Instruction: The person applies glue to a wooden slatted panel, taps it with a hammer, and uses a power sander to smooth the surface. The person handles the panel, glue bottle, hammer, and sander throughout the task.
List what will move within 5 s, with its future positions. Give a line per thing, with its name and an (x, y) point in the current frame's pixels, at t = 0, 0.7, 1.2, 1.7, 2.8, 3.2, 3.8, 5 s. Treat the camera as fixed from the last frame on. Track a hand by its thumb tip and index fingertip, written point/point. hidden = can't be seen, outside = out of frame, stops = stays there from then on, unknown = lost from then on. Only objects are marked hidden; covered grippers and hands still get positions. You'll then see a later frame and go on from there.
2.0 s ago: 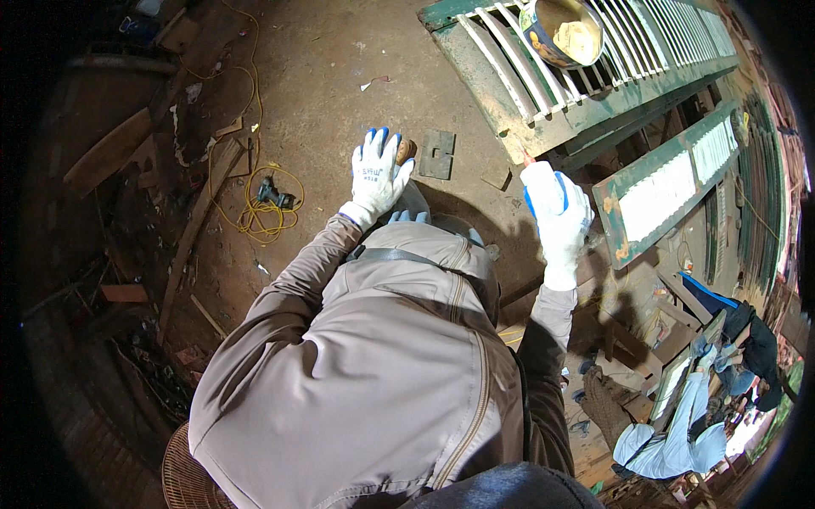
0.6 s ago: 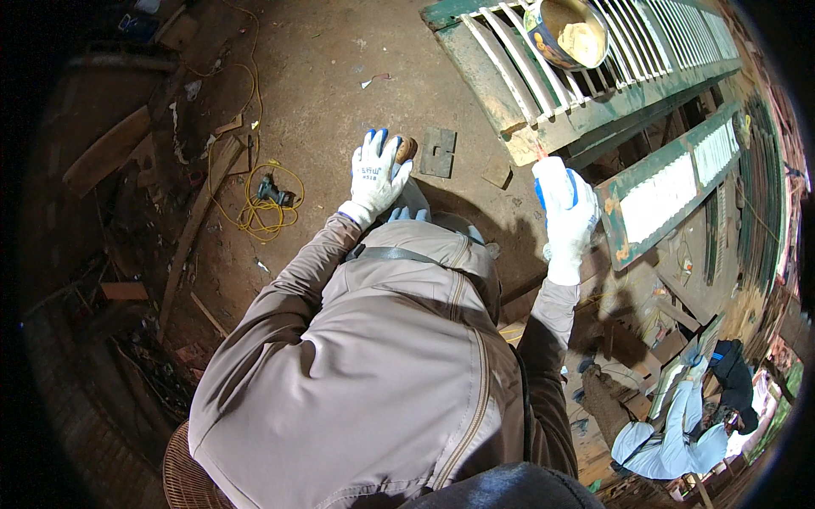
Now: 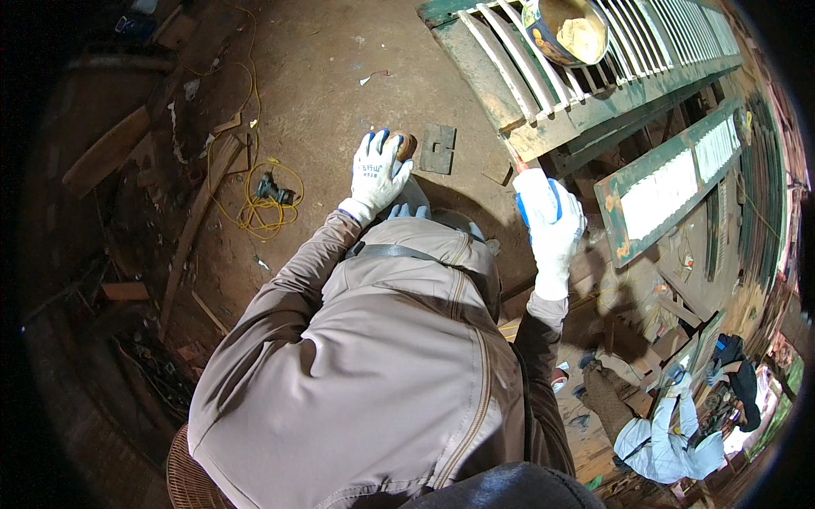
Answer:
white glue bottle with red nozzle: (534, 191) (568, 207) (574, 250) (570, 240) (568, 210) (571, 209) (559, 204) (553, 198)
left hand: (409, 166)/(398, 138) (464, 25)/(463, 11) (585, 46)/(586, 37) (576, 45)/(580, 46) (449, 59)/(439, 19) (444, 65)/(459, 44) (436, 53)/(447, 27) (442, 54)/(457, 32)
right hand: (525, 201)/(552, 184) (558, 212)/(574, 199) (562, 243)/(574, 239) (566, 246)/(578, 240) (568, 215)/(576, 202) (568, 213)/(577, 201) (556, 208)/(567, 198) (549, 202)/(558, 193)

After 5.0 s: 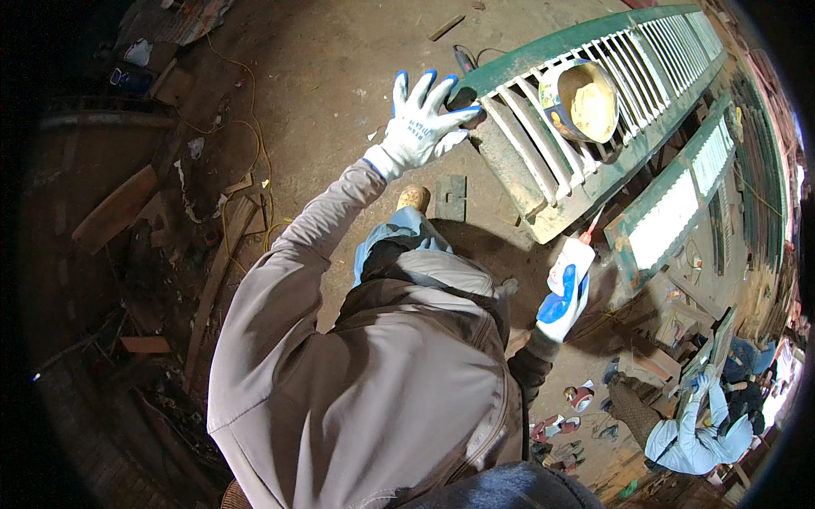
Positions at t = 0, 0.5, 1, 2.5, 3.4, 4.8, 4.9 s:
white glue bottle with red nozzle: (572, 263) (568, 263) (563, 254) (575, 295) (567, 272) (567, 266) (566, 265)
left hand: (464, 137)/(476, 113) (458, 126)/(469, 100) (477, 166)/(489, 131) (584, 98)/(594, 91) (459, 122)/(465, 96) (472, 151)/(477, 113) (473, 155)/(479, 117)
right hand: (569, 269)/(576, 257) (567, 266)/(571, 256) (562, 257)/(566, 245) (573, 300)/(581, 285) (566, 276)/(571, 265) (564, 270)/(570, 259) (564, 270)/(570, 259)

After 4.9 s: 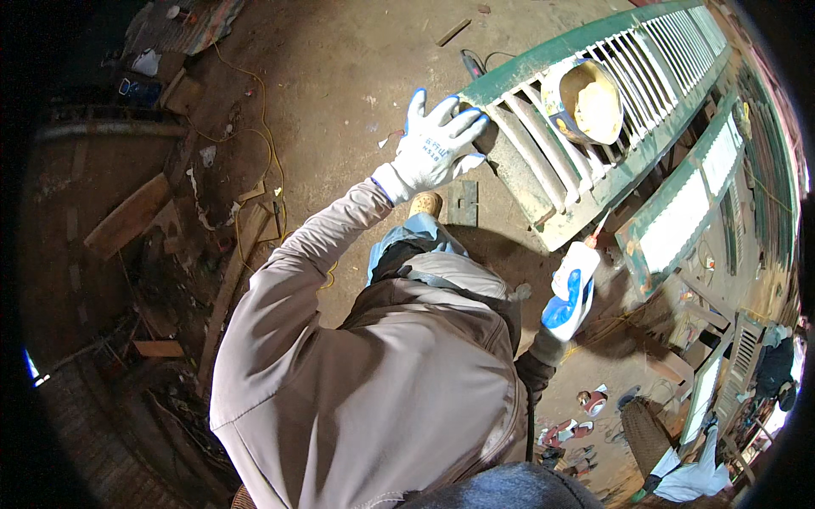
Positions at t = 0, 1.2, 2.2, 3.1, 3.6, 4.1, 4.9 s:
white glue bottle with red nozzle: (576, 267) (571, 263) (569, 258) (581, 290) (574, 272) (574, 264) (566, 255)
left hand: (480, 160)/(485, 121) (486, 137)/(490, 116) (460, 149)/(472, 123) (588, 111)/(597, 109) (447, 110)/(452, 101) (451, 123)/(462, 112) (472, 124)/(470, 65)
right hand: (573, 273)/(579, 261) (570, 269)/(574, 256) (566, 260)/(574, 248) (580, 293)/(589, 280) (574, 278)/(579, 263) (575, 270)/(580, 257) (565, 260)/(569, 244)

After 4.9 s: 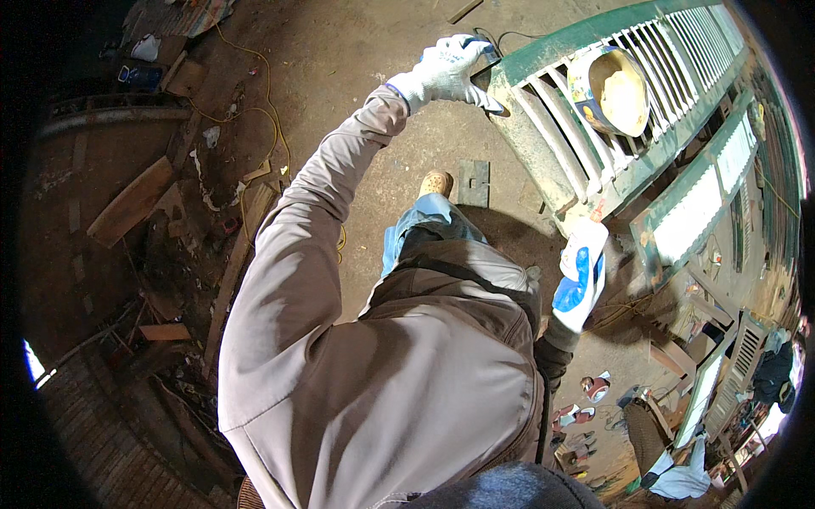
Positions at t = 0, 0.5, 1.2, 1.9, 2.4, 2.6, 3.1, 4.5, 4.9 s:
white glue bottle with red nozzle: (585, 248) (578, 241) (554, 202) (539, 177) (540, 162) (543, 160) (540, 158) (534, 167) (528, 169)
left hand: (491, 108)/(489, 47) (494, 108)/(467, 48) (506, 100)/(483, 35) (488, 42)/(460, 33) (424, 87)/(427, 92) (416, 99)/(422, 109) (417, 107)/(423, 114) stops
right hand: (584, 254)/(588, 238) (573, 247)/(583, 233) (547, 208)/(568, 192) (528, 183)/(560, 170) (529, 164)/(558, 154) (535, 162)/(564, 153) (533, 163)/(559, 151) (525, 174)/(555, 157) (518, 178)/(548, 159)

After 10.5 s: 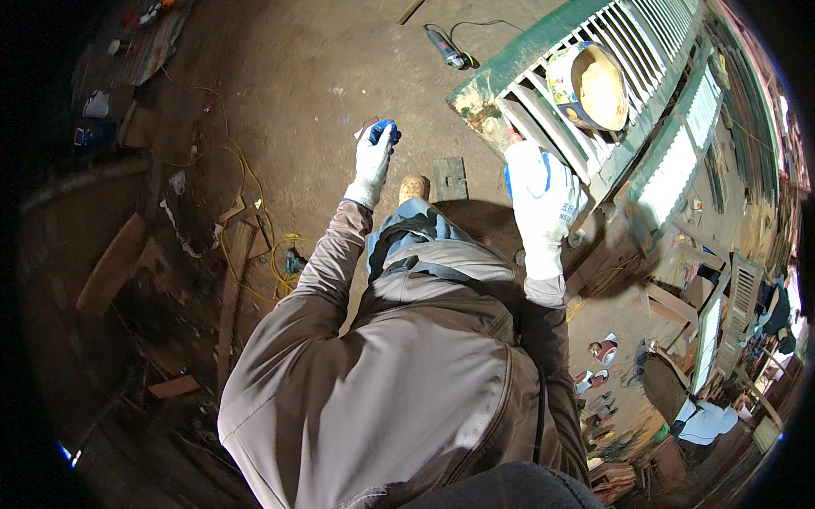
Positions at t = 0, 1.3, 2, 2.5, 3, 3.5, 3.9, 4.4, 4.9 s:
white glue bottle with red nozzle: (525, 164) (584, 249) (602, 281) (603, 307) (598, 284) (594, 277) (595, 277) (583, 247) (522, 175)
left hand: (391, 126)/(395, 125) (375, 111)/(383, 126) (582, 90)/(585, 76) (608, 78)/(602, 72) (497, 89)/(493, 77) (462, 111)/(467, 87) (457, 130)/(477, 104) (457, 107)/(462, 70) (378, 134)/(366, 114)
right hand: (511, 172)/(544, 154) (578, 253)/(593, 233) (601, 288)/(606, 272) (609, 293)/(610, 280) (606, 280)/(602, 269) (603, 275)/(596, 269) (600, 279)/(603, 262) (578, 252)/(590, 233) (511, 185)/(541, 163)

